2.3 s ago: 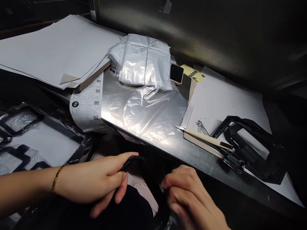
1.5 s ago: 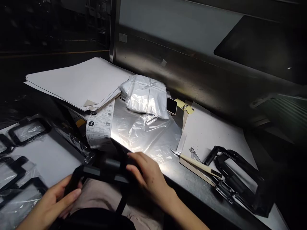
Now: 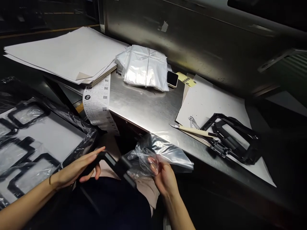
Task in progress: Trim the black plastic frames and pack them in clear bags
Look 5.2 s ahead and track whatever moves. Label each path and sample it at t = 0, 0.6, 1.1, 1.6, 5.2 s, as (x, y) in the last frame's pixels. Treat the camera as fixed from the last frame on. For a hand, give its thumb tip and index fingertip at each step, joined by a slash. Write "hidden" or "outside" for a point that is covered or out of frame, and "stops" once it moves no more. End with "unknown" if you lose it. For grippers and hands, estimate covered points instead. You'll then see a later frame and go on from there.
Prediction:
black plastic frame: (106, 182) (123, 191) (111, 183) (126, 156) hidden
clear plastic bag: (158, 155) (150, 157) (133, 164) (128, 154) hidden
black plastic frame: (229, 137) (229, 137) (229, 137) (229, 137) (249, 111)
left hand: (102, 154)/(108, 153) (120, 165)/(113, 170) (110, 159)/(103, 172) (117, 145)/(108, 155) (122, 132)/(126, 130)
right hand: (156, 152)/(151, 158) (144, 195)/(139, 198) (116, 169)/(114, 174) (138, 150)/(135, 151) (227, 117)/(231, 116)

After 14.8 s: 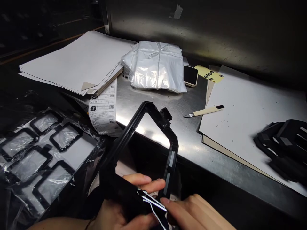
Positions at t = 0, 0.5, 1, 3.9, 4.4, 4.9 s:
black plastic frame: hidden hidden (135, 156) hidden (143, 153) (106, 182)
clear plastic bag: hidden hidden hidden (213, 49) (186, 102) (153, 168)

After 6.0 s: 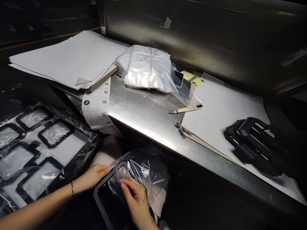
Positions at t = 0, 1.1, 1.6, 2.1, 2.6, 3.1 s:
black plastic frame: (115, 198) (121, 174) (61, 147) (78, 153) (75, 152) hidden
clear plastic bag: (139, 176) (122, 171) (61, 147) (78, 153) (75, 152) hidden
large white paper sheet: (70, 59) (70, 59) (70, 59) (70, 59) (68, 64) outside
left hand: (113, 167)/(108, 179) (111, 163)/(113, 170) (42, 150)/(50, 148) (69, 148)/(66, 145) (66, 151)/(65, 146) (48, 136)/(42, 127)

